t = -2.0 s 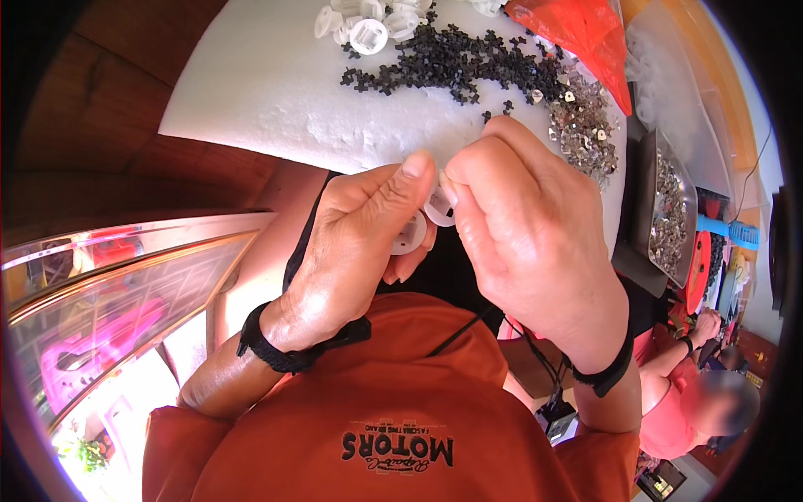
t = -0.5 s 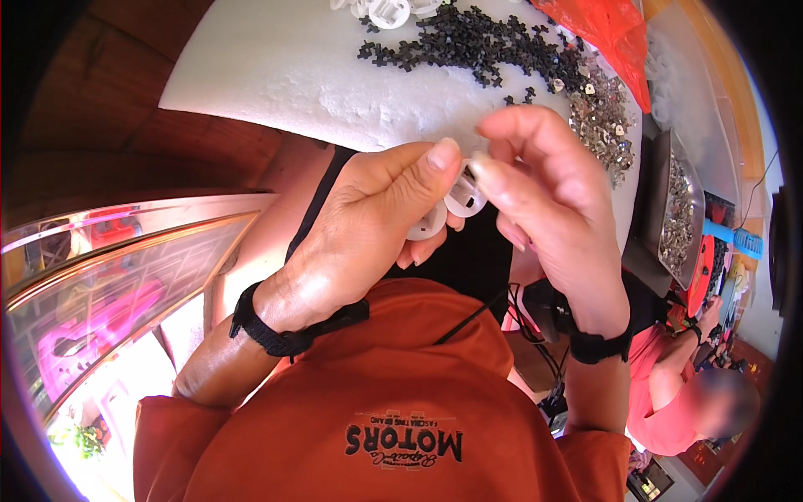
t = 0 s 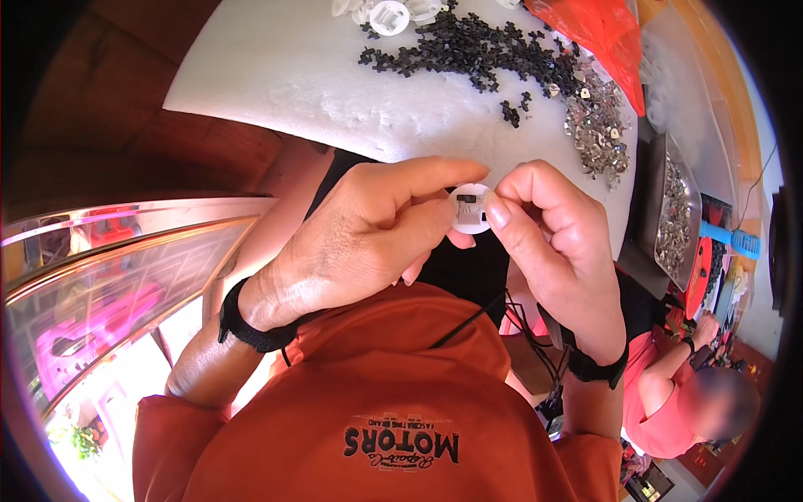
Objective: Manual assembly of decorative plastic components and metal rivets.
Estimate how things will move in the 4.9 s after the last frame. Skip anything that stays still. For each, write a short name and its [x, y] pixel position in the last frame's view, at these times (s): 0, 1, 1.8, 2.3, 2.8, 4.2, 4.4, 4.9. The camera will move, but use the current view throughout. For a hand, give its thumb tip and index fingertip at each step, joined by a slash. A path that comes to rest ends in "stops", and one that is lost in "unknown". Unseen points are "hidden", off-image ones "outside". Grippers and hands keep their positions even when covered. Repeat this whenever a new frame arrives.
white round plastic housing: [470, 208] [460, 233] [464, 234] [590, 192] hidden hidden hidden hidden
white round plastic housing: hidden hidden hidden hidden [408, 224] [470, 145] [477, 162] [512, 152]
small black cross-shaped piece: [467, 198] [459, 220] [462, 221] [587, 181] hidden hidden hidden hidden
left hand: [447, 198]/[473, 172] [446, 223]/[482, 218] [456, 227]/[484, 228] [469, 198]/[486, 183] [429, 160]/[464, 180] [454, 116]/[489, 114] [479, 176]/[486, 133] [512, 138]/[514, 135]
right hand: [494, 200]/[506, 222] [483, 219]/[492, 226] [486, 225]/[490, 238] [624, 194]/[618, 196] [656, 95]/[657, 65] [482, 163]/[493, 161] [496, 179]/[503, 178] [614, 196]/[617, 192]

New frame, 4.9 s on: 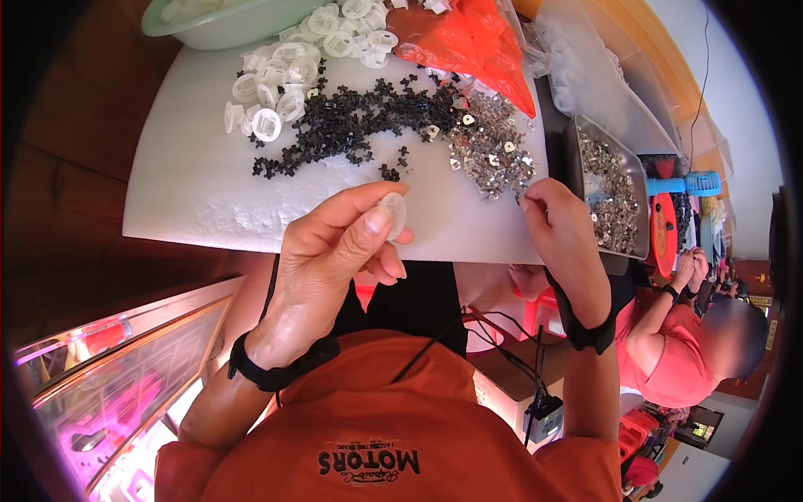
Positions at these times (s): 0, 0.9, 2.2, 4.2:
white round plastic housing: [391, 216] [411, 219] hidden hidden
small silver metal clip: [518, 197] [495, 210] [498, 178] [473, 160]
left hand: [380, 209]/[397, 195] [394, 197]/[417, 203] [488, 179]/[491, 180] [475, 169]/[472, 177]
right hand: [531, 203]/[534, 198] [509, 213]/[511, 211] [512, 183]/[516, 181] unknown

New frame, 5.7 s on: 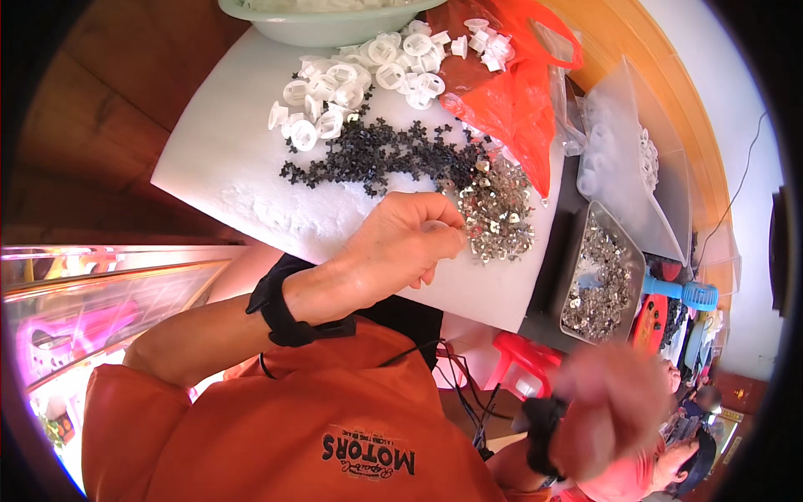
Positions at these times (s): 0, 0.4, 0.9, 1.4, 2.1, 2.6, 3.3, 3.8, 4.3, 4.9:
white round plastic housing: hidden hidden hidden [438, 240] [436, 219] [442, 218] [427, 216] [424, 217] [427, 219] [433, 214]
small silver metal clip: [468, 232] [460, 231] [467, 237] [472, 236] [487, 222] [458, 216] [432, 215] stops
left hand: [448, 236]/[448, 241] [454, 245]/[456, 250] [465, 242]/[469, 237] [468, 221]/[463, 244] [447, 193]/[463, 211] [440, 200]/[462, 204] [410, 194]/[442, 207] [407, 195]/[438, 203] [407, 198]/[436, 202] [414, 222]/[436, 194]
right hand: [588, 405]/[608, 362] [469, 247]/[471, 229] [475, 238]/[473, 239] [481, 240]/[481, 239] [493, 237]/[495, 236] [465, 226]/[466, 227] [442, 223]/[437, 222] [433, 229]/[437, 224] [444, 250]/[437, 228] [444, 249]/[448, 225]

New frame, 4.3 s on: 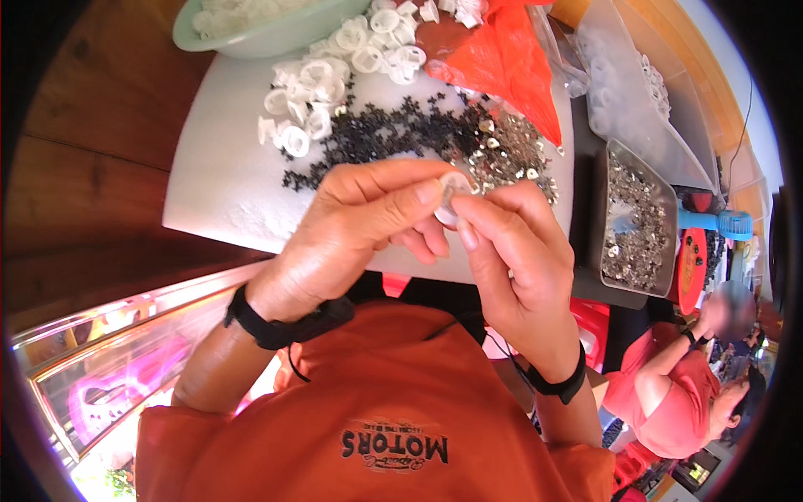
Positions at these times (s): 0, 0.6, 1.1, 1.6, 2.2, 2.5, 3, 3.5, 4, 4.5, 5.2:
white round plastic housing: [453, 198] [458, 194] [439, 197] [424, 205] [404, 169] [391, 171] [370, 186] [347, 193] [342, 189] [333, 181] [340, 179]
small silver metal clip: [450, 198] [453, 197] hidden hidden hidden hidden hidden [347, 194] [340, 190] [331, 182] [340, 181]
left hand: [428, 181]/[459, 179] [439, 206]/[457, 171] [433, 230]/[448, 175] [418, 230]/[433, 185] [391, 171]/[417, 157] [378, 171]/[405, 162] [357, 183]/[385, 178] [325, 185]/[356, 181] [312, 176]/[347, 173] [303, 167]/[340, 166] [312, 156]/[360, 177]
right hand: [476, 228]/[465, 207] [475, 228]/[476, 203] [456, 221]/[458, 209] [438, 226]/[438, 216] [564, 352]/[558, 357] [574, 440]/[568, 443] outside outside [428, 175]/[425, 158] [427, 174]/[424, 165] [415, 172]/[420, 168]

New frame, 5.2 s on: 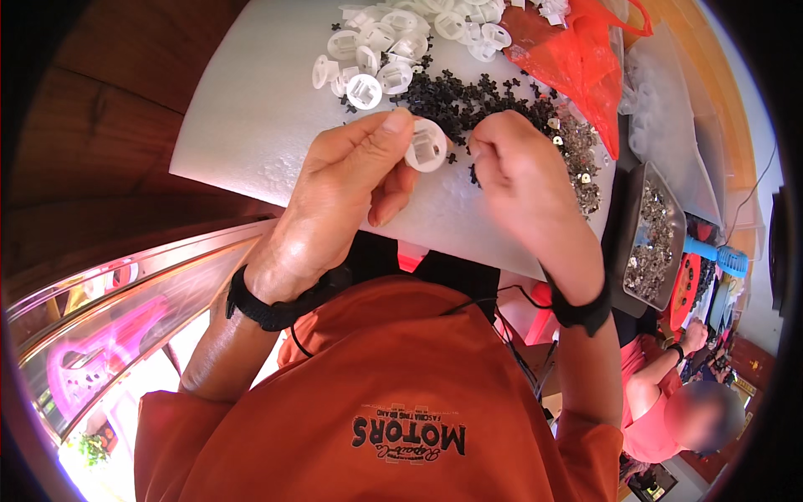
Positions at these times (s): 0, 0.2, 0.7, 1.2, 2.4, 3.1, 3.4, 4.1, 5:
white round plastic housing: [424, 146] [466, 178] [490, 190] [500, 196] [517, 222] [503, 221] [497, 223] [528, 232] hidden
small black cross-shaped piece: [470, 147] [480, 162] [503, 161] [503, 175] [520, 205] [499, 211] [495, 213] [526, 222] hidden
left hand: [403, 113]/[439, 148] [457, 115]/[469, 192] [484, 124]/[478, 209] [503, 135]/[481, 216] [537, 154]/[495, 232] [489, 214]/[516, 207] [488, 218]/[511, 217] [521, 228]/[524, 210] [411, 178]/[430, 173]
right hand: [486, 154]/[492, 151] [497, 155]/[496, 163] [515, 176]/[525, 173] [518, 185]/[525, 181] [536, 199]/[529, 195] [520, 221]/[522, 237] [514, 223]/[518, 236] [559, 230]/[558, 236] [431, 79]/[455, 82]

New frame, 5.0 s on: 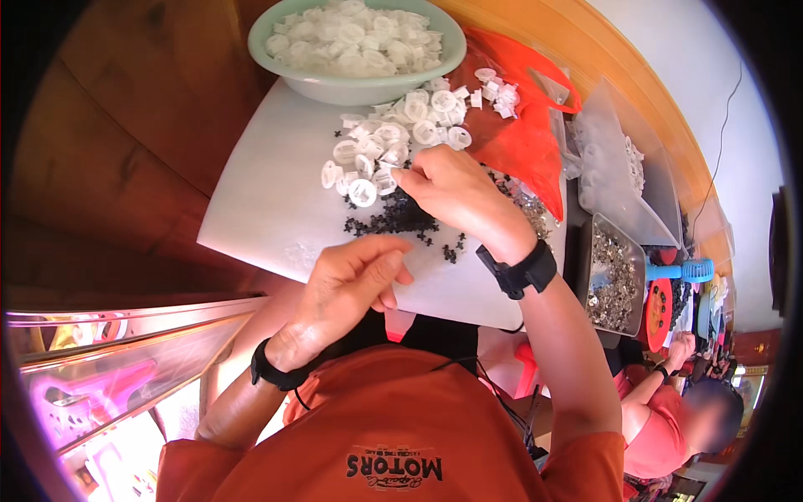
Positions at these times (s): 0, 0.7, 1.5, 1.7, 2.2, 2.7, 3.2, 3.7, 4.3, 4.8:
white round plastic housing: [390, 176] [449, 250] [448, 239] [445, 243] [447, 246] [463, 260] [460, 256] [467, 258] [462, 235] [398, 201]
small silver metal clip: hidden hidden [494, 244] [494, 242] [496, 244] [468, 263] [460, 257] hidden hidden [397, 202]
left hand: [397, 259]/[411, 254] [440, 247]/[454, 219] [430, 235]/[447, 227] [429, 239]/[446, 230] [432, 243]/[447, 234] [456, 254]/[466, 252] [444, 244]/[458, 239] [459, 257]/[464, 243] [457, 247]/[461, 228] [374, 186]/[400, 190]
right hand: [408, 179]/[426, 178] [465, 238]/[469, 247] [502, 249]/[509, 248] [504, 247]/[510, 245] [509, 246]/[511, 244] [481, 267]/[486, 261] [483, 282]/[473, 262] [470, 267]/[475, 264] [464, 251]/[464, 251] [480, 252]/[473, 240]

